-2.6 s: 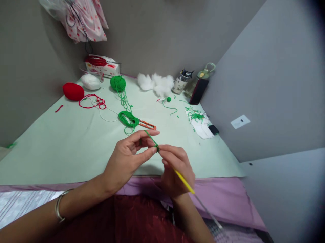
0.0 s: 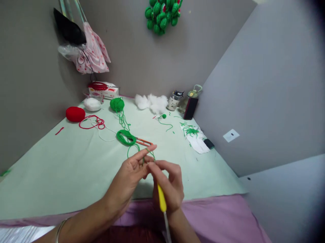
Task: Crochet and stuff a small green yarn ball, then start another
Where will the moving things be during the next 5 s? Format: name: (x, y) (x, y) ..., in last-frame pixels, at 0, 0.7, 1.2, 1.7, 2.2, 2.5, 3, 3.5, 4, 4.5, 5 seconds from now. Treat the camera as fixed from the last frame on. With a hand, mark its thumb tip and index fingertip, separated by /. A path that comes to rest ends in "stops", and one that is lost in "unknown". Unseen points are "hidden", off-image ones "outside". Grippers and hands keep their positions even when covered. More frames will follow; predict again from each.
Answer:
yellow-handled crochet hook: (161, 196) (183, 165) (187, 164) (168, 206) (179, 186) (189, 173) (184, 166) (188, 165) (163, 201) (163, 207) (187, 173)
small green crochet piece: (152, 167) (155, 165) (152, 170) (153, 168) (149, 165) (147, 160) (152, 165) (151, 168) (149, 166) (153, 169) (152, 166)
left hand: (157, 159)/(156, 146) (157, 166)/(155, 146) (154, 164)/(155, 152) (155, 167)/(154, 149) (156, 166)/(155, 149) (153, 161)/(155, 153) (153, 164)/(154, 153) (151, 163)/(155, 151) (154, 166)/(152, 147) (155, 166)/(155, 149) (154, 165)/(156, 152)
right hand: (159, 170)/(153, 164) (167, 160)/(161, 159) (176, 163)/(167, 166) (157, 179)/(150, 172) (158, 171)/(151, 165) (169, 167)/(162, 164) (169, 163)/(163, 165) (175, 164)/(165, 167) (156, 177)/(148, 171) (156, 180)/(150, 174) (170, 167)/(164, 167)

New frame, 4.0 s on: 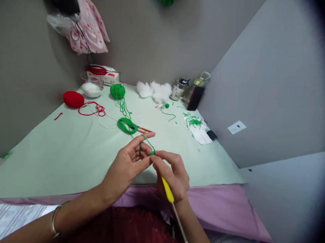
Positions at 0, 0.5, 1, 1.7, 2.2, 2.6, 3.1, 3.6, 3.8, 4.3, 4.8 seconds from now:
yellow-handled crochet hook: (167, 188) (167, 193) (194, 162) (194, 163) (200, 164) (194, 165) (201, 160) (192, 176) (195, 163) (196, 159) (191, 156)
small green crochet piece: (152, 154) (157, 156) (156, 154) (156, 154) (155, 151) (158, 155) (157, 157) (156, 154) (160, 157) (155, 151) (158, 155)
left hand: (157, 154)/(155, 135) (159, 154)/(159, 137) (158, 153)/(160, 140) (159, 151)/(160, 141) (159, 150)/(158, 140) (161, 152)/(159, 134) (158, 153)/(157, 134) (161, 151)/(160, 139) (162, 154)/(161, 137) (160, 149)/(160, 140) (159, 154)/(159, 135)
right hand: (160, 165)/(152, 159) (159, 167)/(154, 161) (175, 155)/(169, 155) (174, 156)/(168, 155) (179, 157)/(171, 156) (174, 157)/(167, 156) (183, 156)/(174, 156) (169, 163)/(162, 156) (175, 156)/(168, 155) (174, 154)/(168, 152) (176, 152)/(169, 151)

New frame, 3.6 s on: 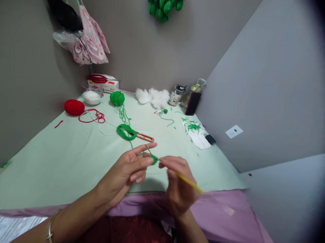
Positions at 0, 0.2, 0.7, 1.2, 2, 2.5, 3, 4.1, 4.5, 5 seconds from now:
yellow-handled crochet hook: (189, 182) (192, 169) (192, 165) (188, 161) (185, 197) (195, 172) (193, 173) (170, 176) (163, 182) (158, 153)
small green crochet piece: (154, 160) (157, 163) (153, 157) (156, 161) (154, 162) (153, 160) (151, 158) (149, 162) (150, 159) (147, 139)
left hand: (158, 158)/(158, 145) (159, 161)/(158, 143) (157, 156)/(158, 146) (157, 160)/(157, 142) (154, 160)/(155, 146) (156, 157)/(158, 145) (156, 157)/(159, 148) (153, 152)/(151, 157) (155, 146)/(153, 152) (150, 132)/(146, 137)
right hand: (167, 169)/(160, 163) (173, 162)/(165, 161) (171, 160)/(165, 158) (173, 158)/(166, 157) (166, 176)/(158, 169) (174, 165)/(166, 163) (169, 164)/(163, 161) (160, 154)/(160, 160) (161, 145)/(162, 153) (152, 128)/(156, 135)

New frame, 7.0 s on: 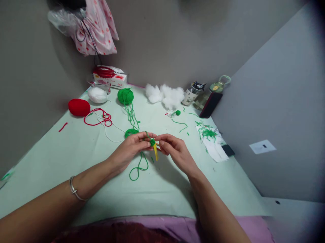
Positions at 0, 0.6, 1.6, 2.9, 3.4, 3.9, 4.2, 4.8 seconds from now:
yellow-handled crochet hook: (156, 152) (150, 150) (153, 201) (135, 220) stops
small green crochet piece: (153, 142) (147, 145) (149, 152) (152, 145) (150, 147) (147, 149) (149, 152) (147, 154)
left hand: (154, 144)/(156, 138) (149, 144)/(149, 144) (154, 153)/(150, 149) (152, 151)/(146, 148) (146, 139)/(148, 137) (153, 150)/(145, 148) (155, 154)/(148, 150) (154, 153)/(146, 150)
right hand: (159, 142)/(155, 143) (152, 149)/(153, 150) (152, 151)/(154, 153) (154, 141)/(154, 144) (147, 148)/(143, 151) (150, 146)/(146, 146) (151, 146)/(149, 147) (149, 149)/(150, 149)

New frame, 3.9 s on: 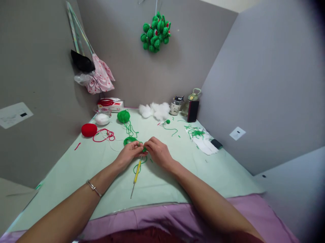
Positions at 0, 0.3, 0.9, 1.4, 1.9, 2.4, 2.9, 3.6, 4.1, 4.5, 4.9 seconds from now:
left hand: (147, 147)/(142, 148) (149, 149)/(145, 149) (148, 147)/(143, 149) (147, 146)/(143, 150) (146, 147)/(143, 150) (146, 147)/(140, 150) (147, 148)/(142, 150) (147, 147)/(143, 149) (145, 149)/(141, 147) (146, 148)/(142, 146) (141, 141)/(143, 141)

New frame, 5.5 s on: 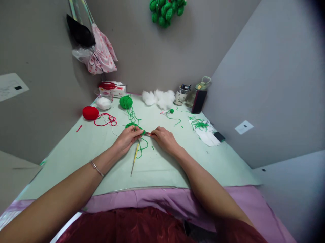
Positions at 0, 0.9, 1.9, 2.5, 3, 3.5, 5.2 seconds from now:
yellow-handled crochet hook: (136, 153) (136, 153) (136, 153) (136, 153) (135, 160) (170, 124) (212, 158)
small green crochet piece: (144, 133) (147, 135) hidden (143, 133) (142, 135) (150, 133) (177, 163)
orange thread snips: (151, 134) (153, 136) (153, 131) (158, 128) (165, 133) stops
left hand: (140, 126)/(142, 125) (149, 133)/(141, 132) unknown
right hand: (153, 136)/(151, 137) (150, 132)/(149, 134) (153, 130)/(152, 133) (155, 130)/(154, 128) (137, 147)/(136, 151) (158, 128)/(153, 131) (176, 156)/(178, 156)

